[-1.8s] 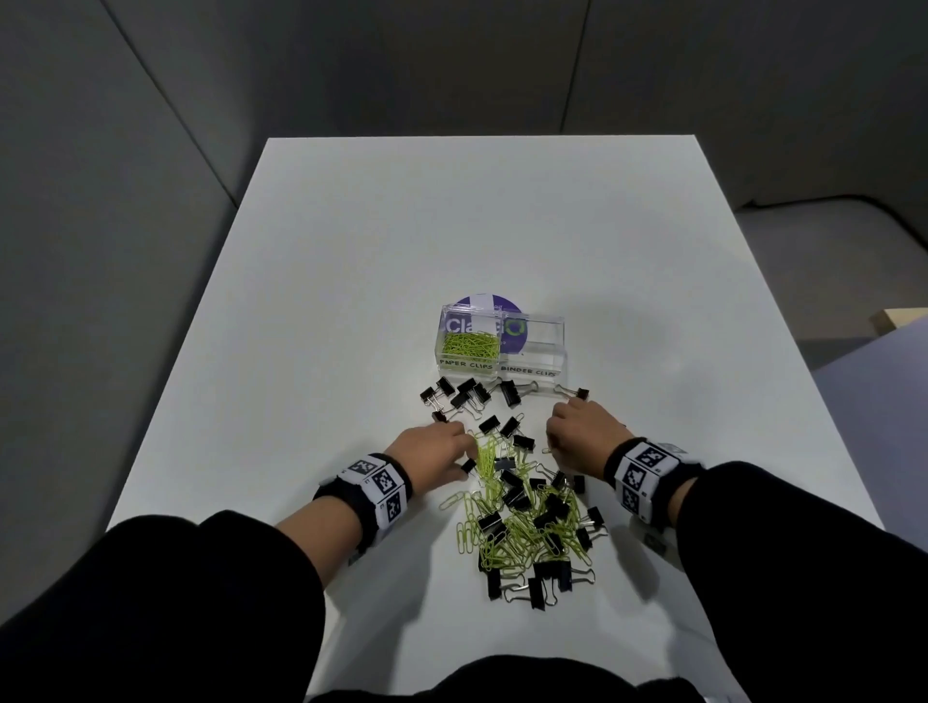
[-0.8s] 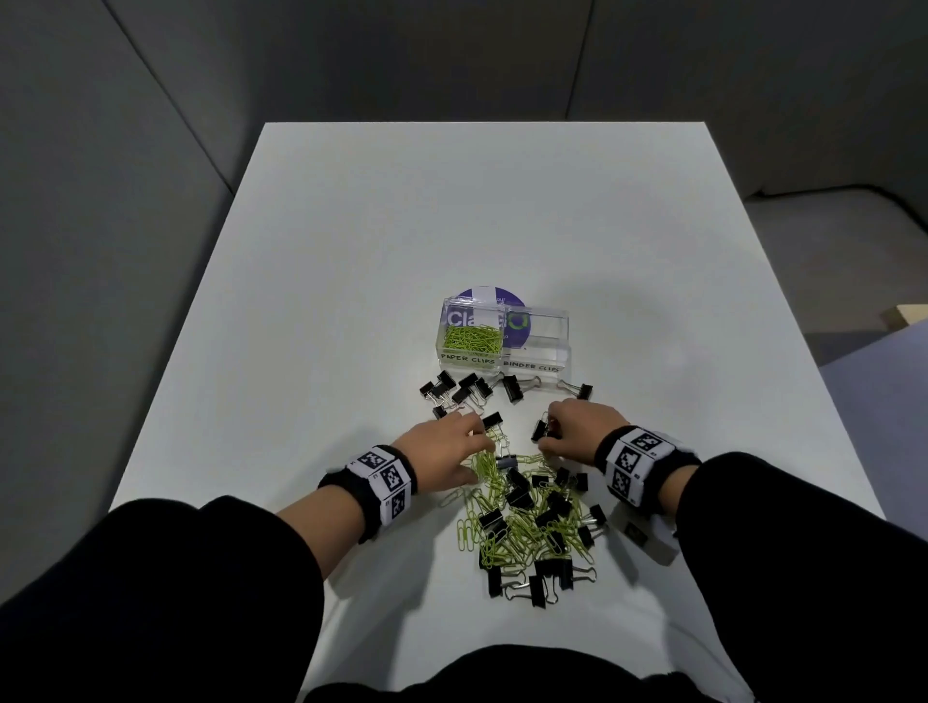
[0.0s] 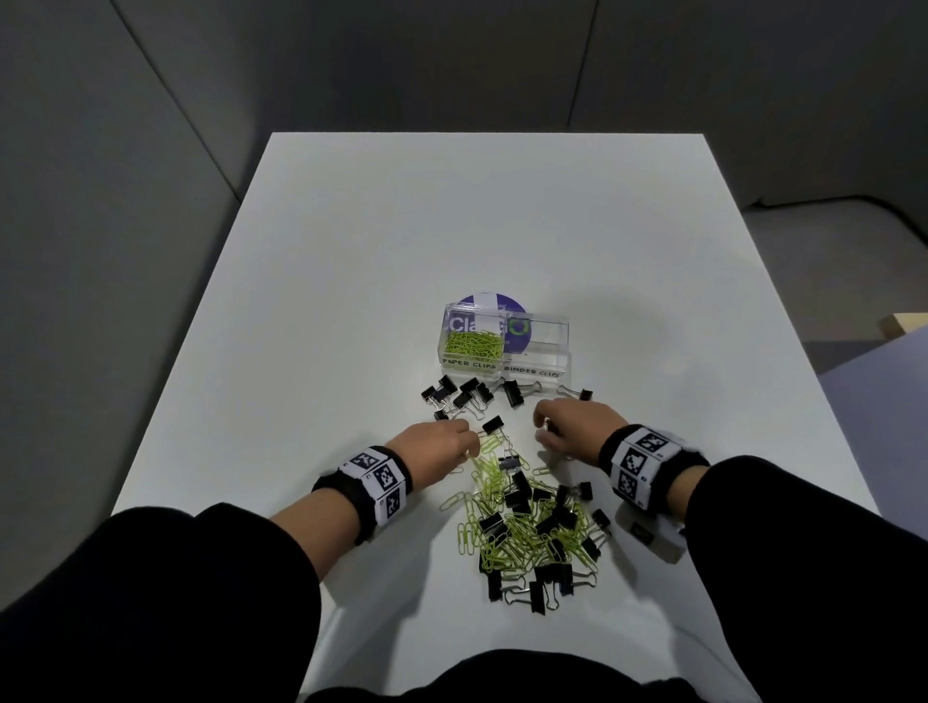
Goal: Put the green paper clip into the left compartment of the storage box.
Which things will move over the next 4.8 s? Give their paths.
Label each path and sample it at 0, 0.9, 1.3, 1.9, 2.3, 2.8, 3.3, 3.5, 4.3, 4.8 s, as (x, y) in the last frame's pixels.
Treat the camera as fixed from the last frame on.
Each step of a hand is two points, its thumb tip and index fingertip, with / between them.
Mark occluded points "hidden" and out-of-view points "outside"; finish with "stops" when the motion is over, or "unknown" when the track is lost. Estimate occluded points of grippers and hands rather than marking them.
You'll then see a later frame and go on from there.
black binder clip: (552, 426) (572, 432) (572, 432) (572, 432) hidden hidden hidden hidden hidden hidden
a few green paper clips: hidden hidden (462, 477) (450, 488) (449, 480) (448, 444) (465, 323) (482, 339) hidden hidden
a few green paper clips: hidden hidden hidden (496, 479) (503, 466) (487, 364) (485, 332) (489, 345) hidden hidden
left hand: (468, 449)/(476, 445) (458, 463)/(462, 459) (470, 498)/(472, 455) (447, 504)/(462, 466) (446, 476)/(455, 470) (448, 441)/(454, 440) (462, 317)/(466, 315) (467, 332)/(482, 320) (494, 460)/(492, 435) (477, 475)/(482, 467)
right hand: (535, 431)/(537, 420) (497, 443)/(485, 438) (496, 486)/(480, 454) (518, 462)/(500, 455) (510, 456)/(504, 461) (487, 366)/(481, 360) (490, 321)/(482, 323) (521, 380)/(516, 378) (521, 450)/(515, 425) (546, 432)/(551, 416)

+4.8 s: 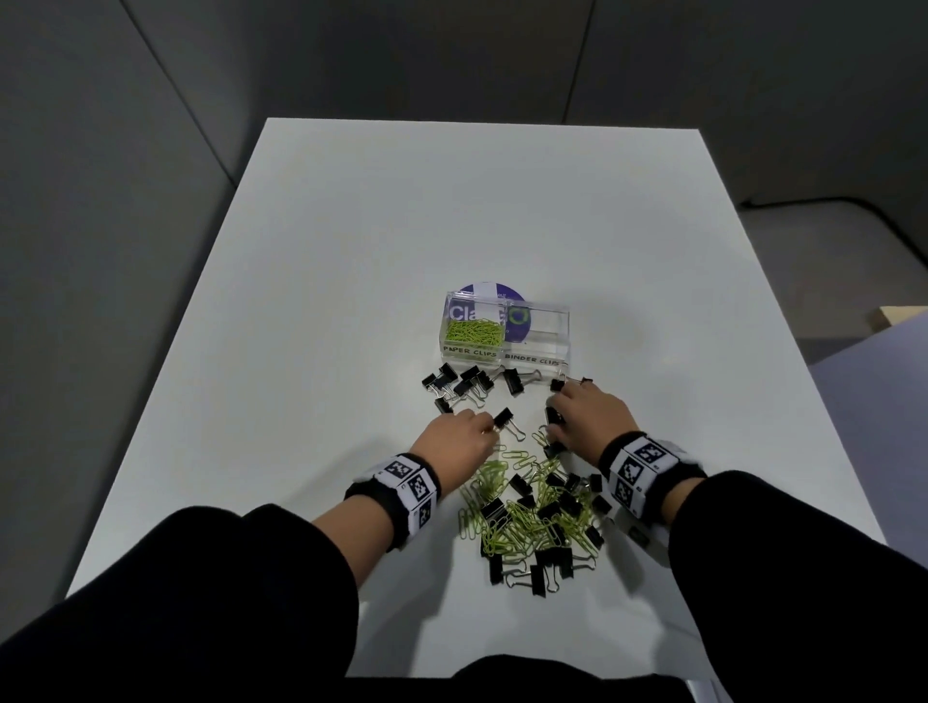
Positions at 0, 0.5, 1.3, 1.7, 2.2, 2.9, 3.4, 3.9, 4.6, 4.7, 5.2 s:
black binder clip: (503, 417) (492, 440) (470, 391) (465, 404) stops
black binder clip: hidden hidden hidden hidden hidden (512, 484) (495, 393) (491, 402) stops
black binder clip: hidden hidden hidden hidden hidden hidden hidden (485, 516) (515, 443) (512, 430) (486, 380)
black binder clip: hidden hidden hidden hidden hidden (576, 449) (576, 449) (576, 449) (581, 457) (584, 447) (563, 384)
left hand: (479, 462)/(483, 454) (496, 474)/(491, 451) (476, 393)/(480, 363) (501, 483)/(509, 449) (502, 475)/(511, 457) (519, 479)/(527, 469) (494, 395)/(506, 379) (486, 522)/(507, 502) (522, 458)/(524, 437) (518, 441)/(521, 423) (490, 387)/(494, 361)
right hand: (548, 419)/(551, 404) (559, 384)/(564, 376) (554, 406)/(560, 400) (537, 429)/(540, 429) (529, 441)/(536, 427) (569, 513)/(557, 468) (563, 500)/(557, 471) (578, 406)/(576, 378) (578, 459)/(577, 446) (579, 451)/(577, 442) (570, 390)/(557, 367)

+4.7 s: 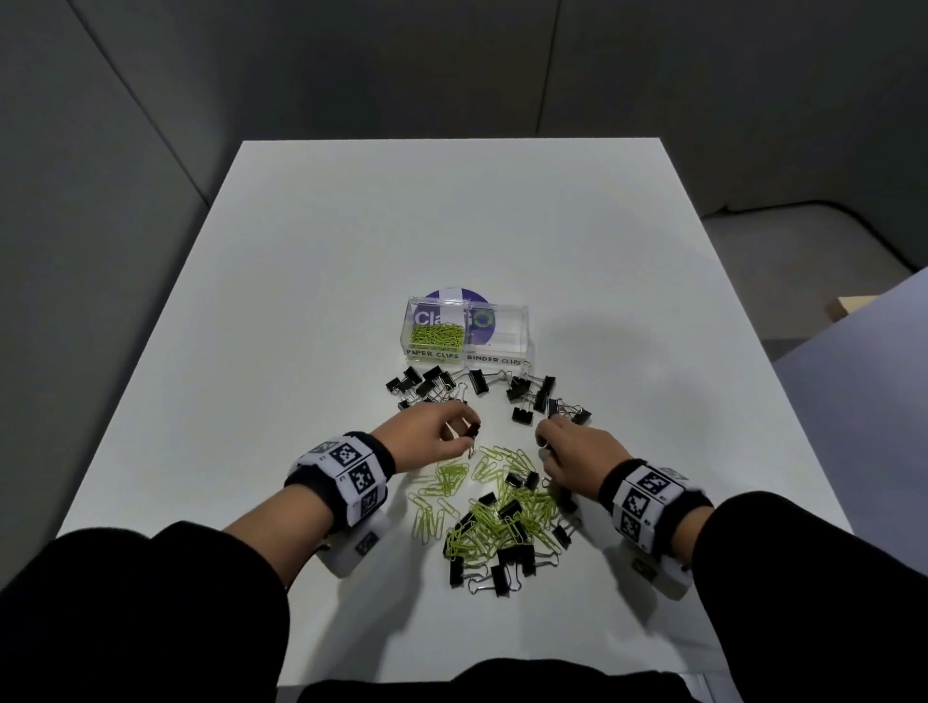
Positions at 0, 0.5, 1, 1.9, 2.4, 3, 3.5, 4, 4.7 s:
black binder clip: (473, 429) (449, 382) (466, 395) stops
black binder clip: (545, 444) (524, 383) (520, 388) hidden hidden hidden hidden hidden hidden
left hand: (475, 439)/(480, 422) (450, 388)/(456, 363) (472, 563)/(421, 543) (465, 536)/(469, 513) (434, 563)/(433, 547) (460, 524)/(468, 527) (516, 586)/(499, 539) (511, 561)/(483, 534) (484, 552)/(513, 544)
right hand: (540, 448)/(539, 440) (530, 388)/(518, 366) (518, 479)/(523, 464) (573, 513)/(556, 487) (556, 512)/(549, 493) (569, 482)/(568, 479) (561, 531)/(552, 514) (560, 538)/(564, 524) (564, 492)/(558, 478)

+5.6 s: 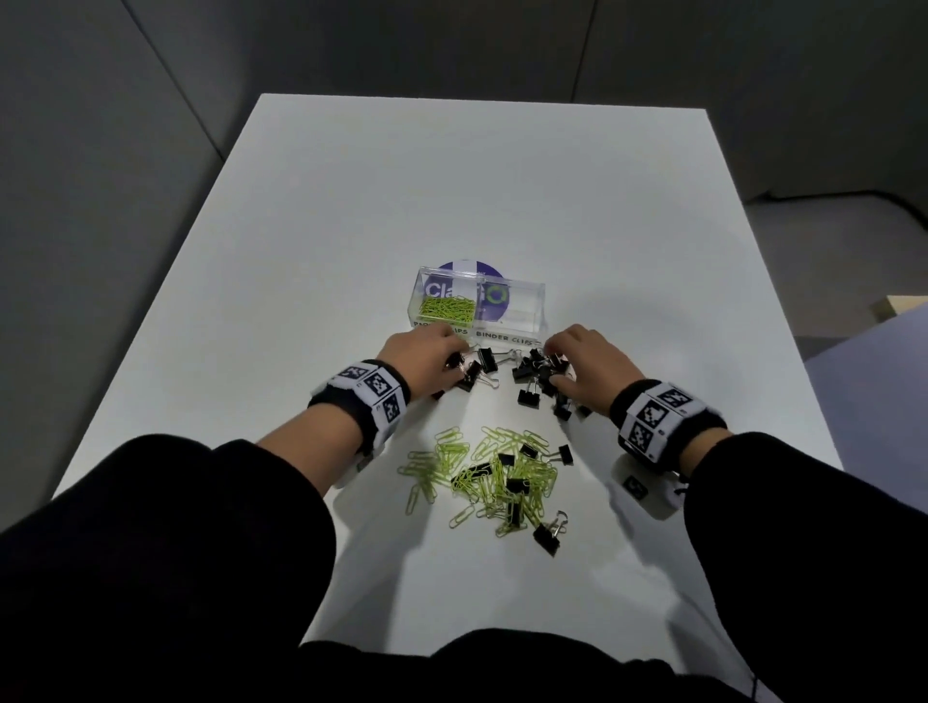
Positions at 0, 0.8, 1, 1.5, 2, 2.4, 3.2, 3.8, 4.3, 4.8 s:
left hand: (465, 367)/(466, 345) (478, 461)/(472, 451) (477, 453)/(475, 441) (474, 428)/(479, 425) (469, 437)/(486, 439) (514, 465)/(514, 436) (502, 456)/(495, 448) (448, 346)/(460, 345) (447, 357)/(460, 351) (444, 486)/(466, 459)
right hand: (552, 373)/(546, 350) (529, 533)/(534, 501) (534, 492)/(537, 471) (571, 442)/(567, 445) (565, 450)/(564, 444) (537, 448)/(524, 432) (545, 463)/(548, 457) (559, 364)/(548, 351) (529, 432)/(514, 415) (526, 489)/(508, 474)

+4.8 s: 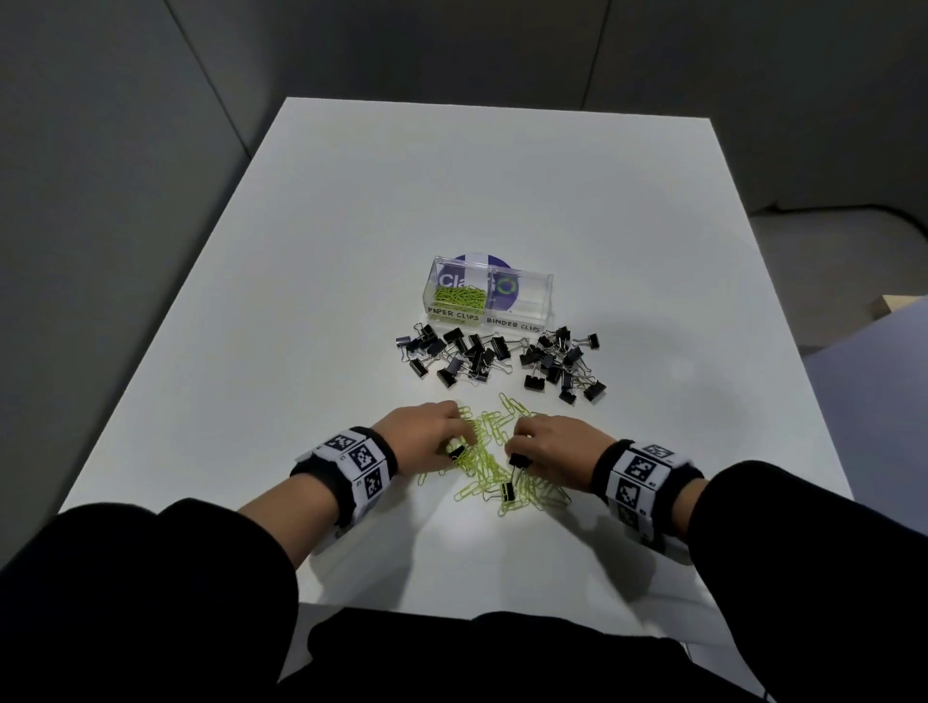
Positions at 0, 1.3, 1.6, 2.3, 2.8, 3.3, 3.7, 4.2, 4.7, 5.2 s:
black binder clip: (508, 491) (515, 490) (504, 454) (458, 337) hidden hidden hidden hidden hidden hidden
bunch of green paper clips: hidden hidden hidden (539, 469) (539, 469) (520, 458) (506, 455) (512, 459) (502, 452) (498, 447)
left hand: (453, 460)/(475, 437) (520, 495)/(520, 470) (516, 455)/(505, 454) (454, 332)/(455, 332) (437, 390)/(439, 376) (448, 450)/(458, 415) (486, 469)/(493, 409) (447, 464)/(463, 408) (468, 477)/(474, 407) (450, 434)/(465, 423)
right hand: (531, 465)/(514, 451) (563, 427)/(563, 421) (548, 449)/(539, 440) (514, 351)/(503, 346) (538, 415)/(536, 391) (531, 471)/(526, 442) (504, 452)/(508, 410) (517, 486)/(523, 429) (492, 492)/(499, 413) (499, 459)/(501, 430)

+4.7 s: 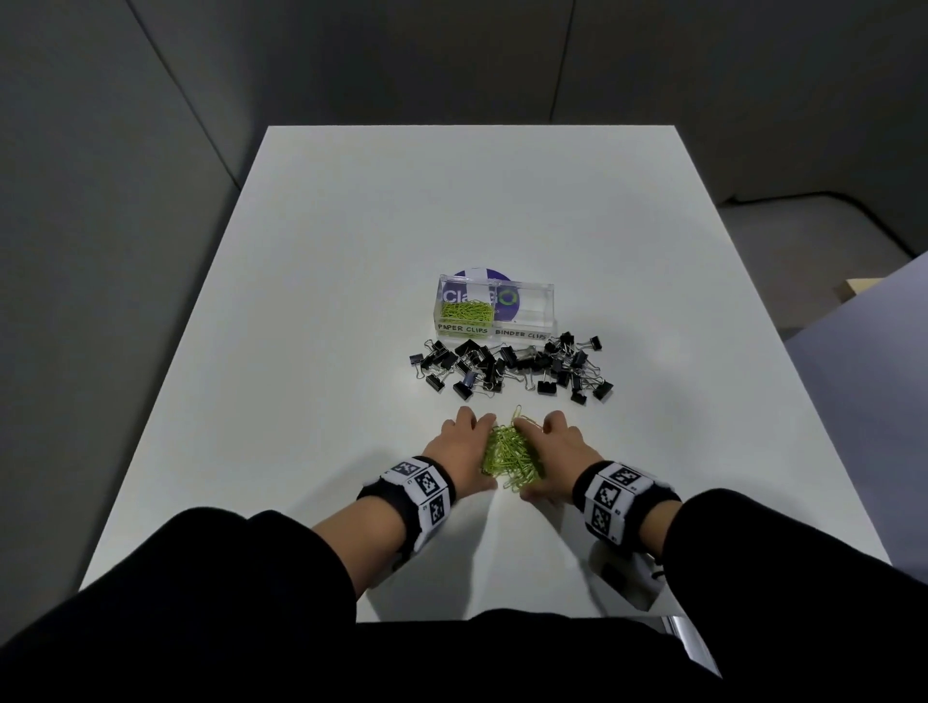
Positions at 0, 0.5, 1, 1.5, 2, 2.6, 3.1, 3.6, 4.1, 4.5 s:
bunch of green paper clips: (499, 451) (490, 447) (487, 444) (475, 430) (441, 307) (467, 298) (463, 311) stops
bunch of green paper clips: (522, 455) (517, 451) (524, 444) (541, 436) (501, 289) (478, 312) stops
loose green paper clips: hidden hidden hidden (544, 472) (544, 472) (544, 472) (544, 472) (511, 452) (537, 465) (539, 460)
left hand: (495, 482)/(492, 415) (473, 443)/(485, 431) (472, 436)/(486, 430) (474, 425)/(482, 414) (442, 307)/(446, 296) (464, 283)/(473, 274) (471, 390)/(481, 390) (460, 507)/(475, 467) (472, 473)/(495, 443) (477, 468)/(489, 423)
right hand: (519, 494)/(516, 419) (522, 462)/(519, 434) (527, 450)/(521, 433) (538, 431)/(531, 424) (493, 287)/(488, 286) (504, 327)/(498, 331) (534, 440)/(507, 413) (550, 489)/(523, 453) (537, 430)/(533, 391) (574, 491)/(576, 427)

